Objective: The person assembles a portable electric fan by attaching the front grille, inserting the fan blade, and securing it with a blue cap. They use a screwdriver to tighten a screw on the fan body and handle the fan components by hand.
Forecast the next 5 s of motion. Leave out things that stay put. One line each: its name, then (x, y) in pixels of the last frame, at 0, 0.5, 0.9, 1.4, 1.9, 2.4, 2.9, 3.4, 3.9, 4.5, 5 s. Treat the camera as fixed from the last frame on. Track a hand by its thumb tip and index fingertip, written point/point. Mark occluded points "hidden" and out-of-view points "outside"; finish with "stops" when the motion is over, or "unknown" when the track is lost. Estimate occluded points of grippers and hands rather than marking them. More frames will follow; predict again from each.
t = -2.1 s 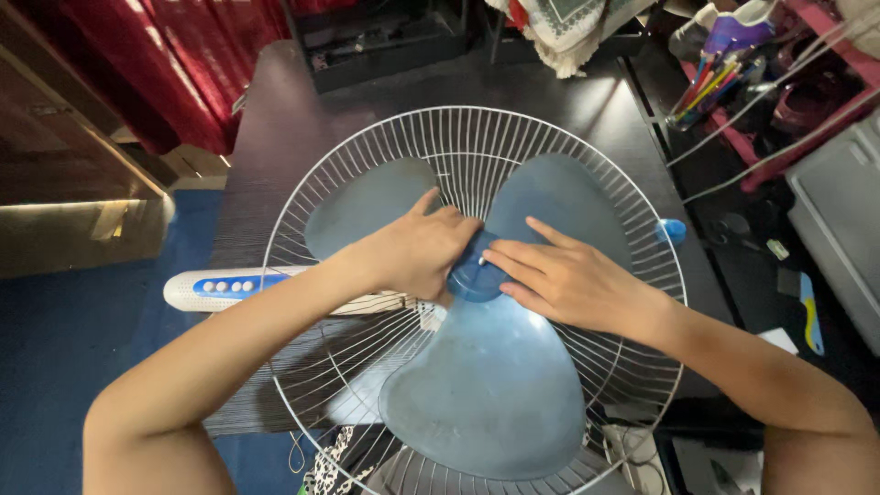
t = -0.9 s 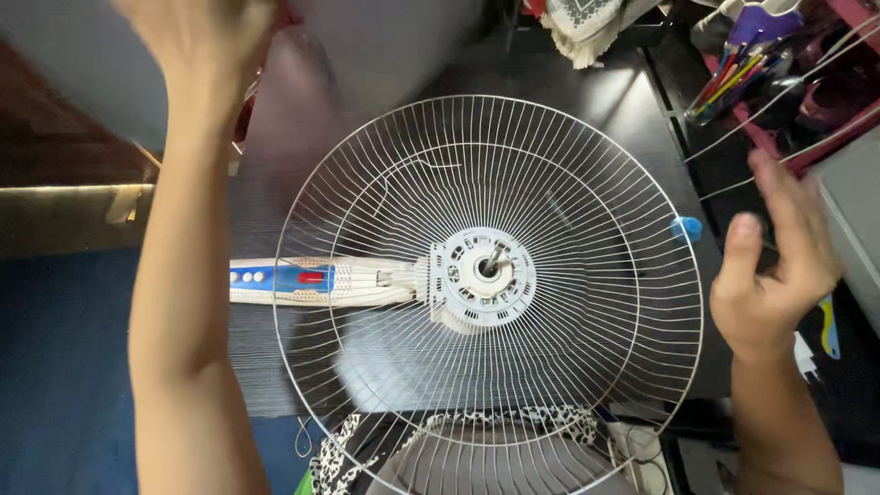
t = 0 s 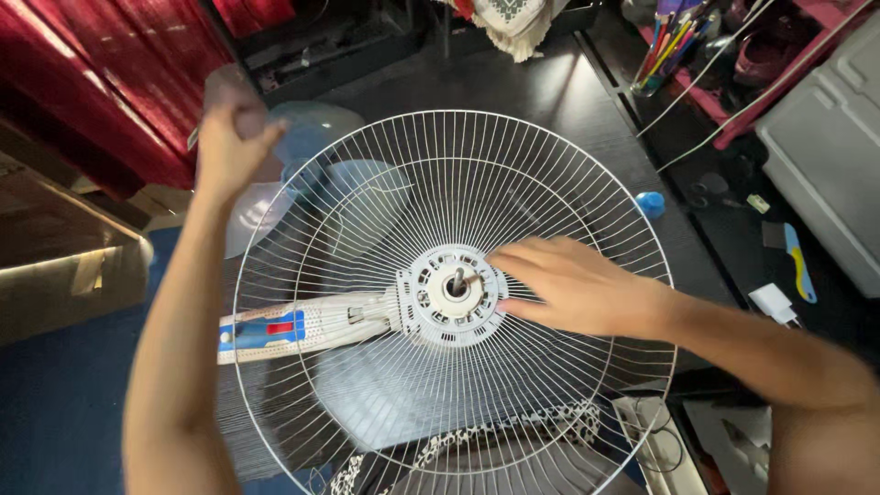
left hand: (288, 131)/(258, 109) (430, 283)/(428, 225) (421, 324)/(427, 236) (425, 319)/(434, 254) (432, 344)/(441, 272) (430, 344)/(438, 283) (431, 344)/(435, 289) (431, 342)/(445, 247) (431, 347)/(445, 237) stops
right hand: (505, 313)/(494, 252) (464, 329)/(448, 270) (473, 333)/(441, 282) (478, 326)/(438, 276) (484, 323)/(452, 279) (479, 301)/(462, 263) (480, 329)/(443, 262) (492, 311)/(456, 244) (496, 316)/(457, 272) (484, 269)/(463, 172) (490, 323)/(452, 216)

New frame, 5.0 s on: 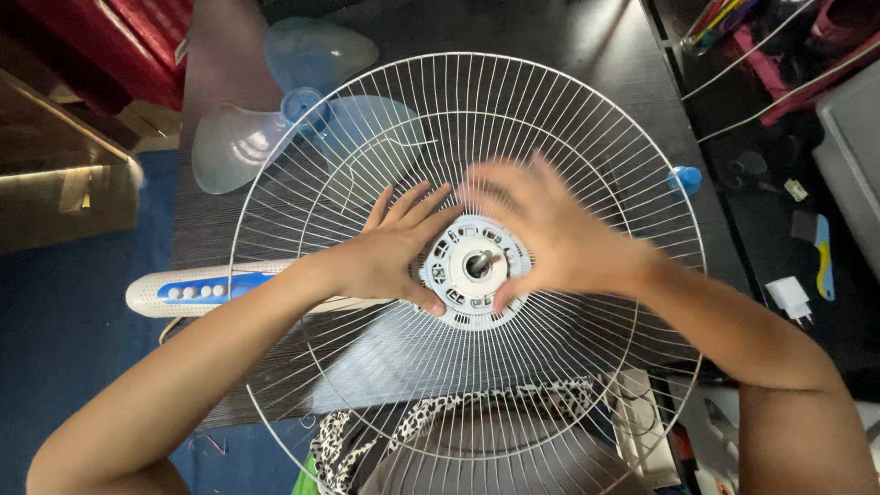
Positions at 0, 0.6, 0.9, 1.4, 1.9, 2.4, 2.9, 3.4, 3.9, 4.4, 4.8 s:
white wire fan grille: (472, 271) (474, 273) (469, 275) (471, 276) (475, 274) (477, 274) (487, 175) (293, 101) (323, 117) (330, 105) (330, 105)
white plastic ring nut: (477, 267) (478, 269) (477, 268) (476, 267) (589, 161) (685, 228) (684, 223) (684, 223) (683, 224) (680, 219) (679, 208)
white fan body with blue panel: (296, 286) (296, 286) (296, 286) (296, 286) (296, 286) (296, 286) (296, 286) (296, 286) (296, 286) (296, 286) (354, 268)
left hand: (437, 325)/(457, 208) (439, 324)/(460, 208) (437, 322)/(460, 208) (438, 324)/(461, 207) (428, 297)/(444, 184) (259, 300)/(288, 267) (219, 316)/(302, 257) (185, 198)/(210, 170) (229, 188)/(241, 174) (252, 222)/(213, 194) (368, 296)/(363, 238)
right hand: (504, 306)/(473, 184) (503, 250)/(487, 151) (503, 330)/(460, 215) (498, 313)/(465, 216) (591, 228)/(638, 120) (664, 231)/(710, 205) (663, 223)/(721, 206) (665, 225)/(718, 209) (666, 230)/(718, 210) (651, 226)/(669, 217) (629, 217)/(645, 217)

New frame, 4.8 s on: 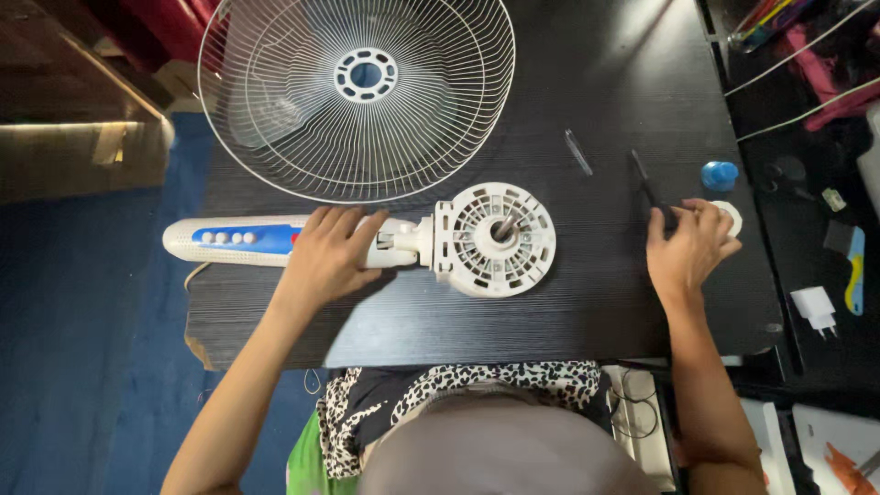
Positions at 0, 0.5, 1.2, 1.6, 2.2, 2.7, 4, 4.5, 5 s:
white fan body with blue panel: (371, 242) (372, 253) (375, 264) (382, 268) (368, 224) (374, 254) (373, 265) (369, 255) (369, 255)
black-handled screwdriver: (655, 195) (589, 286) (656, 259) (614, 221) (600, 210) (586, 205) (550, 186) (523, 168) (526, 168)
left hand: (382, 272)/(382, 212) (393, 279)/(392, 217) (404, 288)/(402, 241) (424, 325)/(430, 232) (484, 239)/(500, 136) (499, 292)/(503, 202) (518, 275)/(533, 210) (523, 196)/(553, 122) (533, 201)/(536, 164)
right hand: (657, 217)/(674, 218) (614, 310)/(614, 294) (714, 280)/(685, 261) (648, 202)/(635, 234) (627, 204)/(613, 231) (604, 205)/(589, 225) (523, 217)/(559, 170) (555, 190)/(530, 164) (543, 188)/(550, 171)

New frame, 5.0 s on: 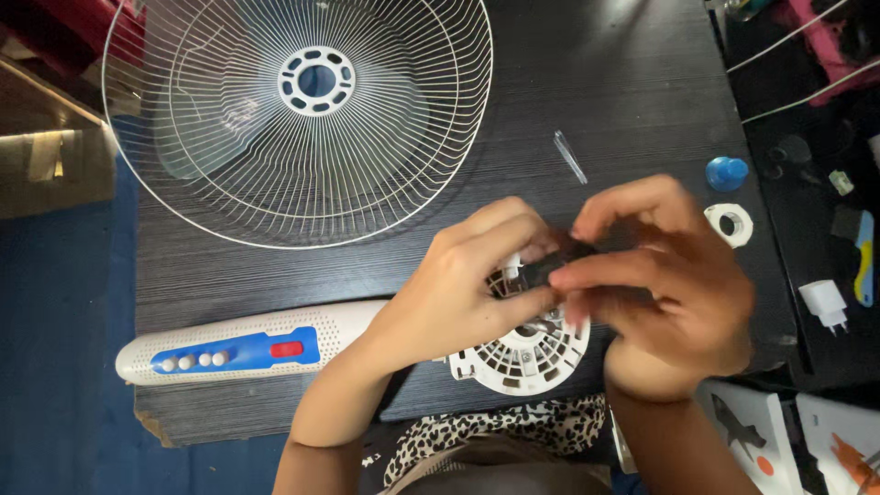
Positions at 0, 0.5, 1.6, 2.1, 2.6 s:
black-handled screwdriver: (550, 267) (560, 264) (570, 252) (592, 279) (613, 296)
left hand: (557, 296)/(560, 247) (558, 303)/(561, 267) (543, 291)/(559, 241) (581, 302)/(582, 258) (586, 303)/(601, 277)
right hand: (572, 292)/(579, 262) (600, 275)/(604, 250) (553, 284)/(555, 259) (592, 306)/(616, 257) (598, 337)/(638, 270)

